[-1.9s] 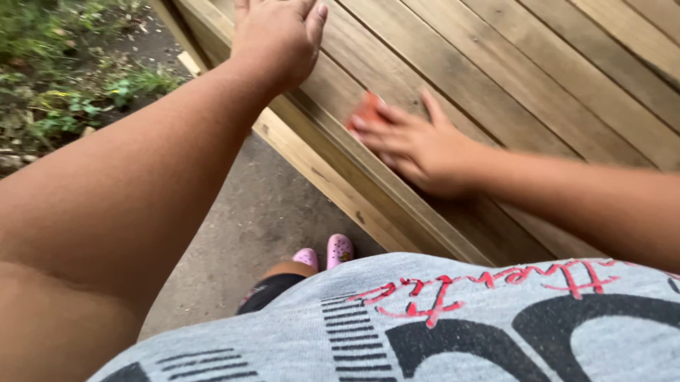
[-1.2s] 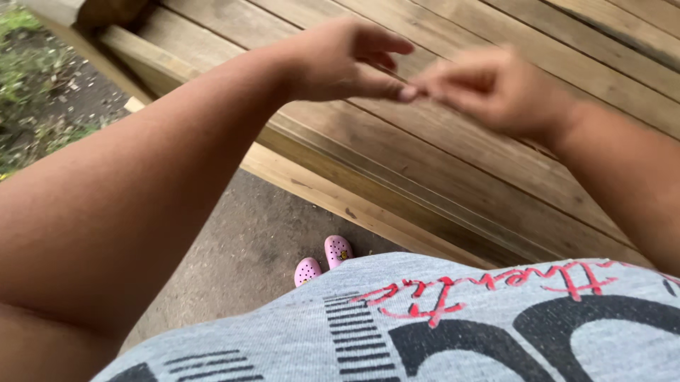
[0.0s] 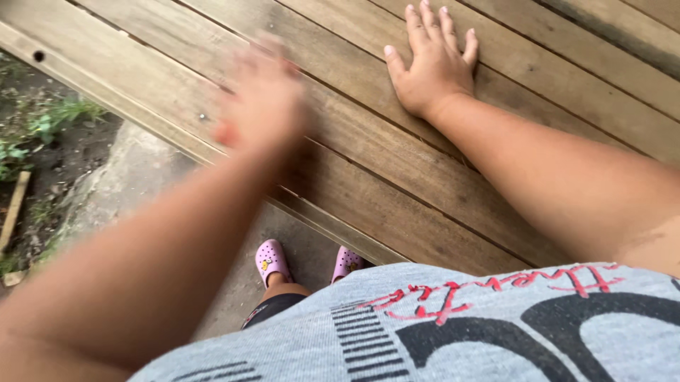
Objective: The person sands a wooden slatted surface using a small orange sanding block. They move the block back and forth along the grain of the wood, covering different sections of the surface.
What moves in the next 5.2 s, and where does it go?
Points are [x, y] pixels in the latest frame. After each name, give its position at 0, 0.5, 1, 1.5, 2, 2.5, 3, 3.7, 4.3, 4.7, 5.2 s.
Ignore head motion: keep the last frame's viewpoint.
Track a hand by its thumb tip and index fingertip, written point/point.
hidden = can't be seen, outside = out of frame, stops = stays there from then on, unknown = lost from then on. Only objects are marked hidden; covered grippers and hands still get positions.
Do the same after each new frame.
orange sandpaper piece: [253, 106] [267, 118] [135, 55] [237, 39] [321, 26] [338, 15] outside outside outside outside outside
left hand: [290, 82]/[266, 38] [310, 96]/[296, 55] [180, 21]/[172, 13] outside [319, 58]/[345, 31] [332, 41]/[357, 16] [361, 17]/outside outside outside outside [476, 20]/outside
right hand: [389, 51]/[412, 5] [389, 55]/[411, 7] [388, 52]/[411, 5] [391, 51]/[413, 3] [402, 36]/[446, 0] [412, 22]/outside [416, 15]/outside [421, 17]/outside [541, 89]/[591, 72] [541, 83]/[596, 65] [547, 59]/[598, 40]

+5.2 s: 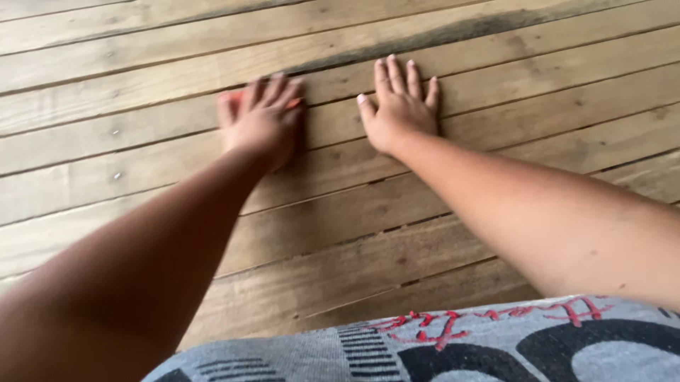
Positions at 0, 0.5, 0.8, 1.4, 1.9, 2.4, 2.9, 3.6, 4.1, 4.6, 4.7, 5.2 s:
orange sandpaper piece: [261, 106] [78, 149] [250, 100] [151, 126] [120, 131] [297, 85] [262, 103] [226, 107] [88, 152] [278, 88] [175, 112] [315, 87]
left hand: [290, 111]/[290, 81] [123, 146]/[130, 111] [274, 117]/[279, 88] [199, 134]/[196, 99] [168, 139]/[169, 104] [309, 103]/[315, 76] [282, 119]/[287, 88] [260, 120]/[263, 94] [148, 140]/[151, 112] [290, 110]/[289, 86] [205, 123]/[207, 94] [336, 99]/[342, 75]

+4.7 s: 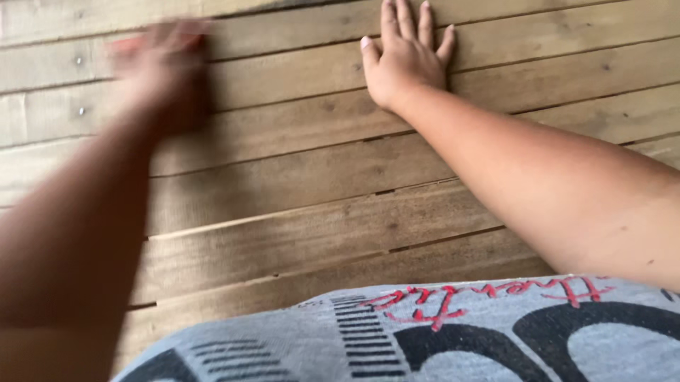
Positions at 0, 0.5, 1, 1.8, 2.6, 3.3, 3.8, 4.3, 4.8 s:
orange sandpaper piece: [157, 48] [317, 30] [200, 50] [254, 50] [310, 62] [277, 63] [279, 108] [291, 124] [302, 136]
left hand: [192, 63]/[193, 29] [339, 46]/[348, 18] [223, 79]/[238, 37] [278, 73]/[290, 36] [330, 84]/[338, 52] [305, 86]/[314, 50] [318, 127]/[330, 92] [329, 146]/[343, 108] [336, 157]/[354, 122]
right hand: [367, 39]/outside [374, 41]/outside [374, 40]/outside [373, 40]/outside [383, 64]/[390, 20] [390, 71]/[401, 28] [390, 73]/[400, 30] [393, 74]/[401, 35] [419, 89]/[430, 50]

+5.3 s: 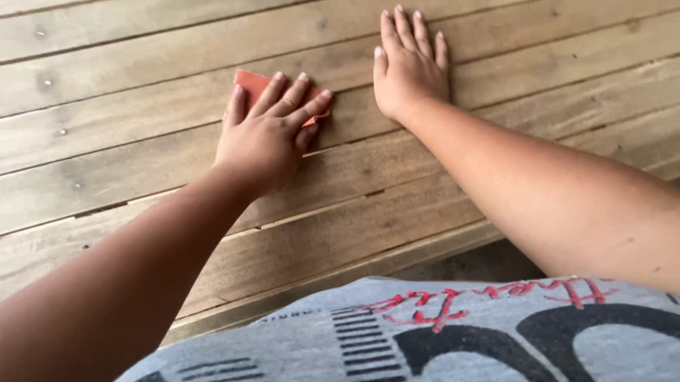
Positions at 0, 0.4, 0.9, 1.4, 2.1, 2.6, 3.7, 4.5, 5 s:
orange sandpaper piece: [277, 101] [298, 18] [228, 106] [291, 19] [285, 42] [310, 22] [196, 77] [240, 72] [242, 82]
left hand: [318, 119]/[332, 82] [338, 44]/[346, 9] [261, 140]/[282, 106] [319, 44]/[330, 18] [313, 67]/[325, 41] [341, 59]/[347, 23] [226, 108]/[229, 56] [237, 73]/[234, 46] [240, 108]/[241, 73]
right hand: [380, 49]/[388, 9] [362, 49]/[366, 11] [394, 36]/outside [385, 42]/[400, 9] [379, 46]/[392, 12] [383, 39]/[397, 3] [365, 38]/[394, 3] unknown

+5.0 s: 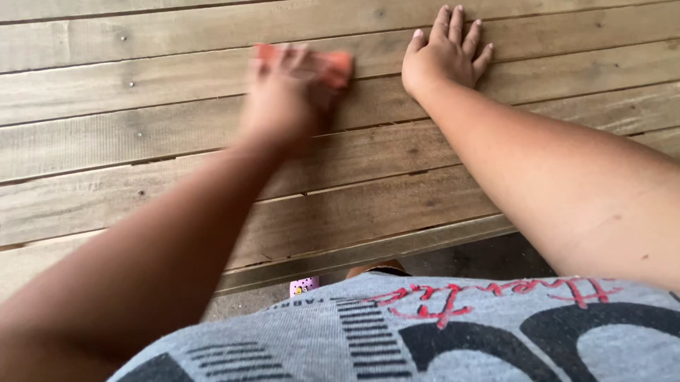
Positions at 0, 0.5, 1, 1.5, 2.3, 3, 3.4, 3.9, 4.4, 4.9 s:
orange sandpaper piece: [303, 70] [170, 67] [142, 53] [191, 43] [167, 77] [275, 126] [248, 99] [279, 43] [371, 57] [289, 93]
left hand: [298, 95]/[302, 62] [220, 85]/[226, 43] [201, 60]/[197, 15] [230, 65]/[241, 25] [216, 90]/[220, 56] [303, 151]/[318, 117] [280, 120]/[291, 84] outside/[268, 2] [147, 66]/[103, 23] [222, 95]/[208, 49]

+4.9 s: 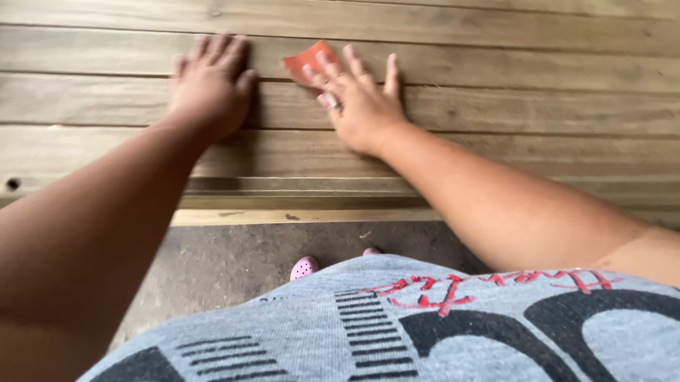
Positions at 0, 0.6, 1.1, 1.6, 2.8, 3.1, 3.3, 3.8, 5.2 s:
orange sandpaper piece: [319, 70] [325, 77] [316, 79] [340, 58] [351, 75] [335, 91] [330, 93] [338, 98] [358, 62]
left hand: [260, 72]/[246, 32] [269, 73]/[246, 34] [264, 85]/[240, 48] [305, 65]/[306, 59] [335, 69]/[336, 77] [310, 87]/[318, 92] [316, 97]/[320, 91] [317, 105]/[330, 83] [334, 69]/[334, 74]
right hand: [328, 96]/[314, 69] [342, 101]/[325, 74] [327, 101]/[318, 81] [360, 53]/[365, 38] [367, 78]/[362, 68] [355, 90]/[345, 80] [348, 94]/[324, 83] [367, 94]/[339, 83] [380, 62]/[361, 53]

